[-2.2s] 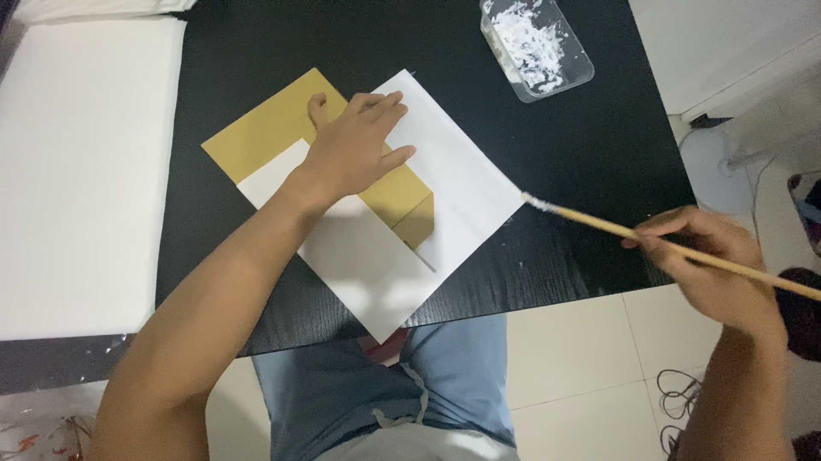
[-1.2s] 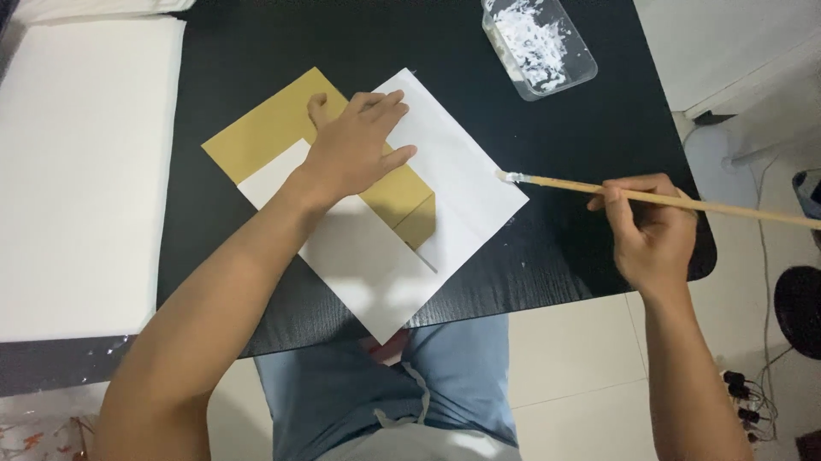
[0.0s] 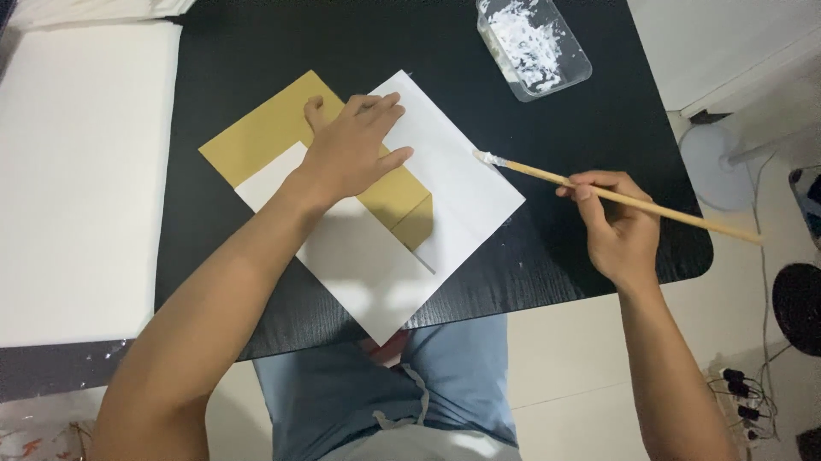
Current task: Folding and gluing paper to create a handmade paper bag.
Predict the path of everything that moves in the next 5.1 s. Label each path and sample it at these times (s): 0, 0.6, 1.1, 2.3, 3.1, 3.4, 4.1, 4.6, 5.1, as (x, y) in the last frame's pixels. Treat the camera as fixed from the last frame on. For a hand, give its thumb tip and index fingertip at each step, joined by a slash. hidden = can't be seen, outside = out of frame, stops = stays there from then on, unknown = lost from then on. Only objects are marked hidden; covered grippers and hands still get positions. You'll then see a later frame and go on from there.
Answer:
wooden glue brush: (618, 197) (626, 238) (685, 222) (687, 250) (593, 195) (622, 224) (707, 183) (585, 118) (582, 112)
left hand: (411, 148)/(400, 112) (411, 148)/(401, 111) (407, 146)/(401, 112) (407, 144)/(400, 114) (410, 146)/(399, 111) (414, 150)/(401, 110) (396, 115)/(396, 106) (304, 247)/(303, 243) (324, 238)/(323, 234)
right hand: (577, 183)/(571, 178) (591, 224)/(582, 217) (663, 209)/(654, 210) (656, 236)/(640, 233) (558, 180)/(547, 174) (590, 208)/(578, 202) (678, 165)/(676, 157) (573, 116)/(571, 98) (704, 182)/(725, 167)

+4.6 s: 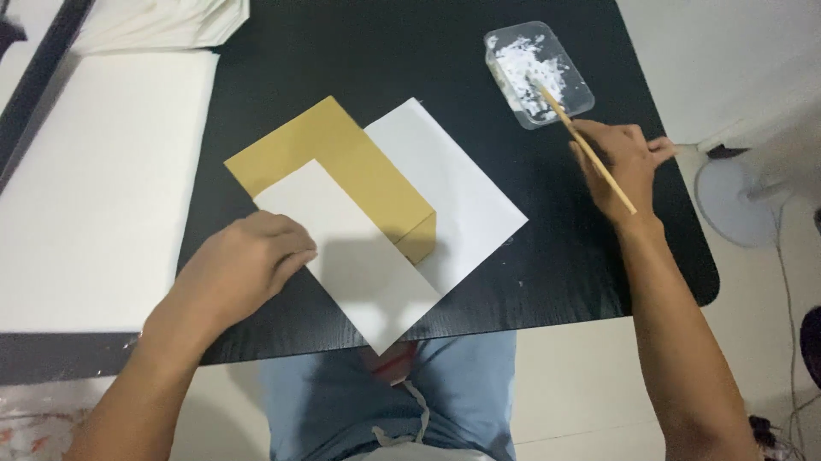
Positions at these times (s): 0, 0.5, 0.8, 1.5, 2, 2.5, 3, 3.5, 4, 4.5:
white paper sheet: (395, 250) (395, 250) (395, 250) (401, 255) (399, 252) (406, 245) (417, 235) (413, 225) (414, 218) (414, 215)
left hand: (312, 251)/(311, 249) (331, 245)/(330, 241) (330, 251)/(328, 250) (328, 261)/(335, 253) (324, 260)/(335, 252) (335, 262)/(348, 256) (354, 256)/(360, 254) (384, 258)/(392, 234) (390, 254)/(399, 229) (388, 252)/(398, 231)
right hand: (575, 143)/(573, 125) (697, 208)/(715, 193) (526, 316)/(509, 283) (547, 246)/(538, 212) (488, 147)/(482, 155) (477, 144)/(478, 151) (467, 144)/(470, 151) (440, 189)/(442, 190) (428, 207)/(428, 209) (427, 211)/(430, 211)

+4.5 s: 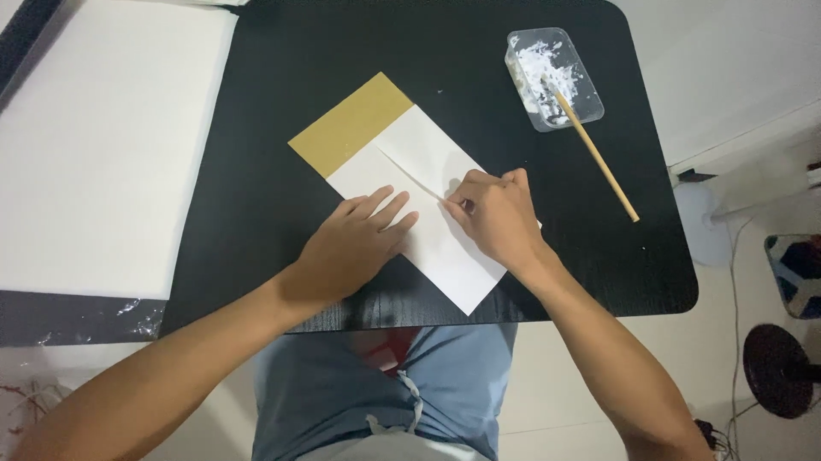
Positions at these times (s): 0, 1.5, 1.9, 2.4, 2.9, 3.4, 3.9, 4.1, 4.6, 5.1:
white paper sheet: (431, 207) (433, 210) (434, 209) (431, 208) (436, 207) (398, 211) (396, 207) (396, 202) (396, 194) (398, 203)
yellow cardboard template: (351, 124) (351, 124) (351, 124) (351, 124) (360, 122) (384, 101) (376, 95) stops
left hand: (404, 242)/(415, 221) (399, 246)/(412, 222) (393, 228)/(394, 228) (398, 227)/(387, 232) (378, 224)/(368, 211) (327, 167)/(333, 161) (365, 152)/(378, 134) (392, 202)/(391, 168) (396, 348)/(420, 306) (385, 167)/(389, 137)
right hand: (448, 203)/(450, 204) (453, 197)/(441, 196) (440, 180)/(416, 168) (420, 168)/(382, 144) (471, 164)/(435, 148) (464, 183)/(442, 163) (415, 158)/(380, 142) (415, 152)/(379, 137) (416, 150)/(378, 136) (418, 147)/(406, 90)

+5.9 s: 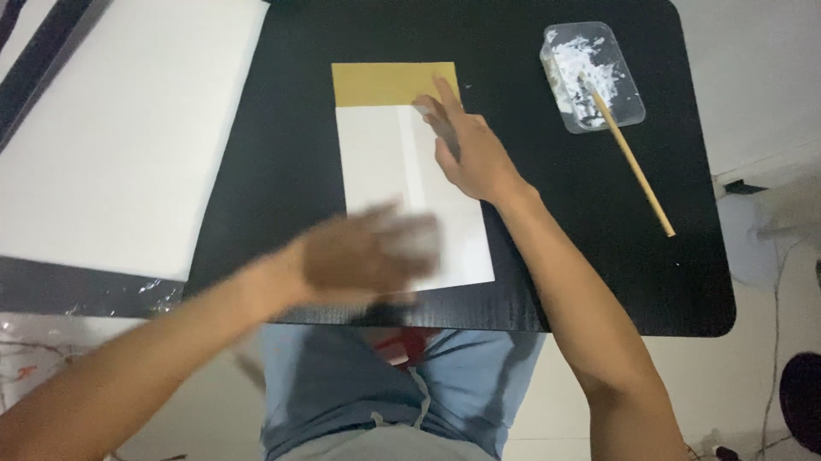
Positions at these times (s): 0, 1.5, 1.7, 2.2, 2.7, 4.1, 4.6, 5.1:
left hand: (407, 279)/(433, 270) (410, 146)/(413, 111) (406, 251)/(425, 208) (410, 286)/(427, 260) (417, 287)/(419, 255) (387, 231)/(392, 186) (384, 224)/(394, 186) (385, 213)/(393, 187)
right hand: (443, 141)/(438, 78) (443, 136)/(441, 75) (443, 135)/(442, 73) (465, 135)/(457, 75) (444, 338)/(441, 307) (376, 260)/(425, 214) (487, 216)/(485, 178) (440, 212)/(440, 193)

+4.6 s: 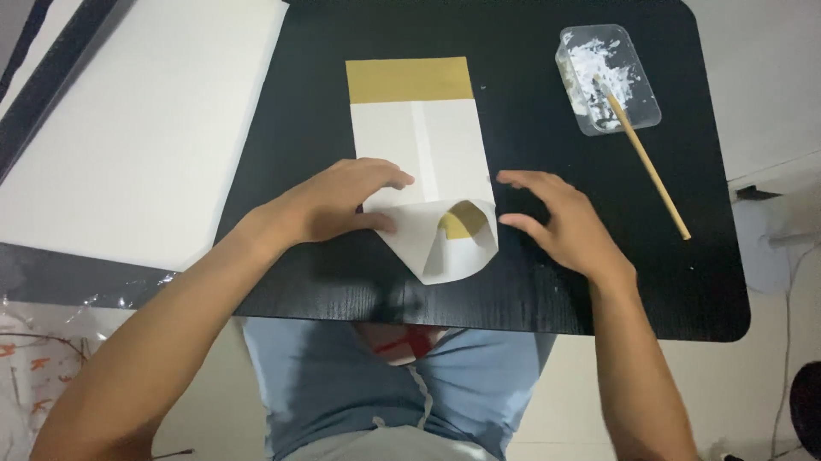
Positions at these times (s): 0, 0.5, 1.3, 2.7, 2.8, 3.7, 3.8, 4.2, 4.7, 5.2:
white paper sheet: (425, 187) (425, 185) (422, 183) (411, 160) (410, 160) (418, 158) (419, 164) (411, 164) (411, 163) (408, 157)
yellow cardboard template: (409, 79) (409, 79) (409, 79) (395, 55) (398, 55) (399, 56) (399, 56) (399, 56) (399, 56) (381, 51)
left hand: (397, 223)/(407, 186) (398, 212)/(406, 187) (402, 213)/(411, 197) (393, 176)/(389, 156) (401, 174)/(394, 150) (435, 169)/(423, 171) (409, 171)/(415, 160) (368, 194)/(374, 173) (396, 183)/(403, 173) (395, 170)/(400, 155)
right hand: (500, 217)/(498, 179) (452, 212)/(453, 193) (457, 209)/(456, 190) (455, 179)/(460, 161) (453, 180)/(454, 163) (450, 187)/(449, 161) (450, 185)/(449, 164) (453, 184)/(451, 170) (451, 183)/(452, 174) (456, 174)/(466, 158)

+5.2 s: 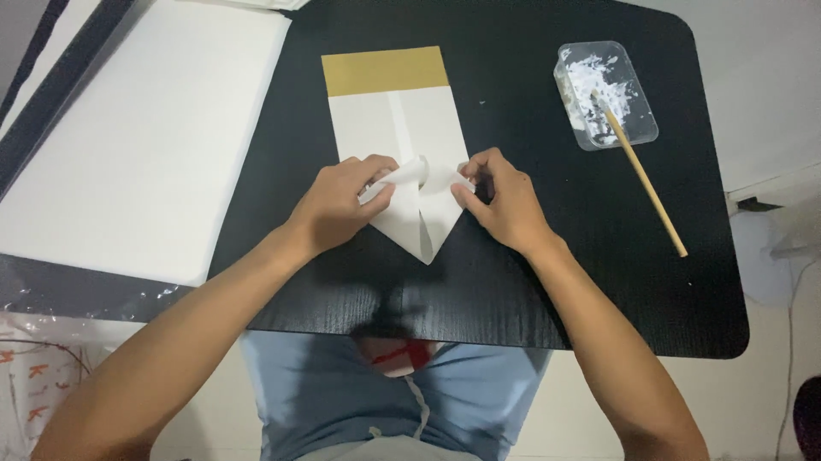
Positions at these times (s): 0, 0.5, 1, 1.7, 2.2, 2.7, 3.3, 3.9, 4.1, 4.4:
white paper sheet: (409, 172) (411, 195) (407, 189) (410, 185) (420, 196) (422, 195) (422, 195) (411, 190) (410, 190) (411, 182)
yellow cardboard template: (384, 70) (393, 93) (381, 87) (392, 89) (392, 89) (392, 89) (392, 89) (392, 89) (394, 87) (399, 80)
left hand: (396, 185)/(401, 169) (390, 210)/(393, 176) (385, 200)/(377, 195) (424, 190)/(397, 159) (410, 165)/(407, 157) (410, 156)/(418, 148) (406, 156)/(413, 135) (376, 214)/(370, 182) (375, 207)/(368, 177) (383, 189)/(377, 165)
right hand: (456, 189)/(466, 173) (455, 208)/(466, 204) (451, 204)/(449, 197) (449, 210)/(447, 203) (452, 211)/(449, 204) (453, 210)/(449, 203) (453, 210)/(449, 203) (453, 209)/(450, 201) (451, 205)/(448, 198) (453, 200)/(450, 192)

